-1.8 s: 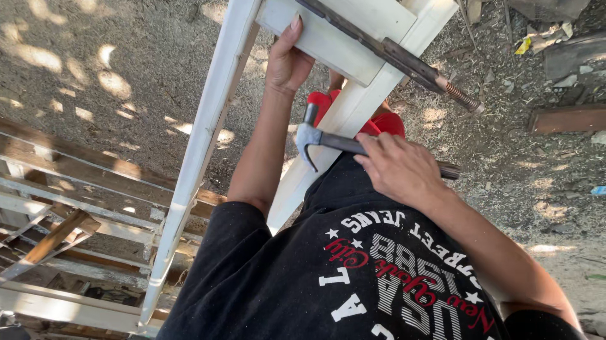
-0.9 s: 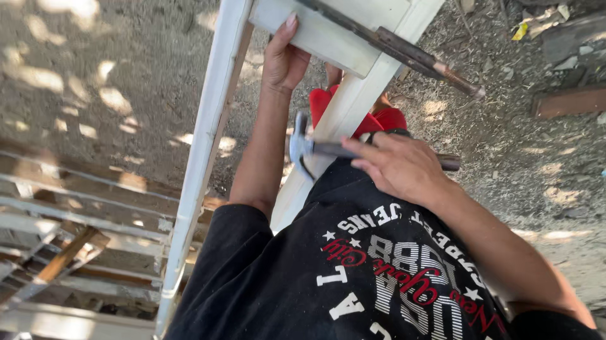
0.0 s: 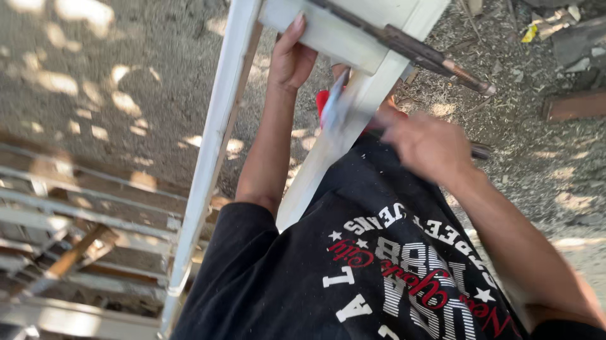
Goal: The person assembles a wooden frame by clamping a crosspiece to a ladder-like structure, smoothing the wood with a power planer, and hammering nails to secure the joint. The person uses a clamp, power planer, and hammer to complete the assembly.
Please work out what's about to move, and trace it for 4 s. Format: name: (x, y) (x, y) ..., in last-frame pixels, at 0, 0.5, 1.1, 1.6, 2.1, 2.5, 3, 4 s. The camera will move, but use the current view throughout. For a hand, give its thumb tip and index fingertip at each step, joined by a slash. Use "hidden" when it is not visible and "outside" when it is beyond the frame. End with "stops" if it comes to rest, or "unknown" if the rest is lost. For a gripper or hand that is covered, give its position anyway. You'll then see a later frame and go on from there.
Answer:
claw hammer with dark handle: (379, 123) (368, 113) (354, 154) (397, 136) (401, 91) (573, 9) outside outside
left hand: (296, 14)/outside (299, 6)/outside (295, 11)/outside (297, 17)/(307, 3) (304, 8)/outside (364, 34)/(358, 22) (368, 36)/(354, 21) (368, 21)/(343, 19)
right hand: (377, 140)/(369, 129) (373, 131)/(372, 103) (370, 164)/(362, 140) (391, 143)/(393, 130) (405, 111)/(417, 110) (521, 50)/(535, 44) (497, 16)/(497, 7) outside

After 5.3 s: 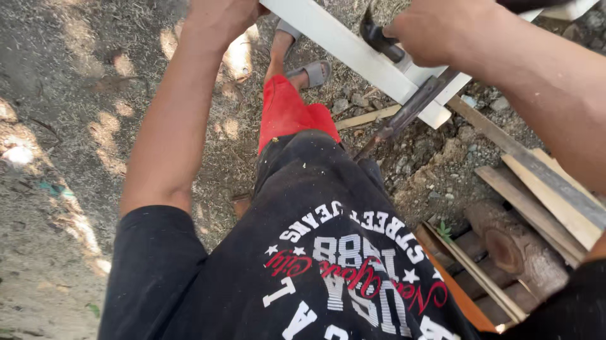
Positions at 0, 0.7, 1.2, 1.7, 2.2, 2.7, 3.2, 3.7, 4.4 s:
claw hammer with dark handle: hidden (521, 43) (446, 138) (448, 141) (435, 129) (488, 125) (518, 73) (519, 65) (551, 107)

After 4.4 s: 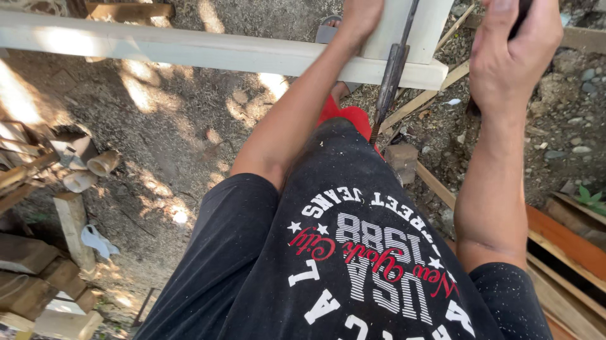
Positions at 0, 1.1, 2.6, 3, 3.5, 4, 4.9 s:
claw hammer with dark handle: (520, 17) (379, 111) (401, 112) (424, 107) (441, 99) (373, 99) (378, 13)
right hand: (502, 9)/(486, 20) (359, 98)/(363, 104) (380, 105)/(373, 112) (410, 102)/(411, 116) (422, 99)/(415, 110) (354, 90)/(350, 106) (369, 21)/(364, 41)

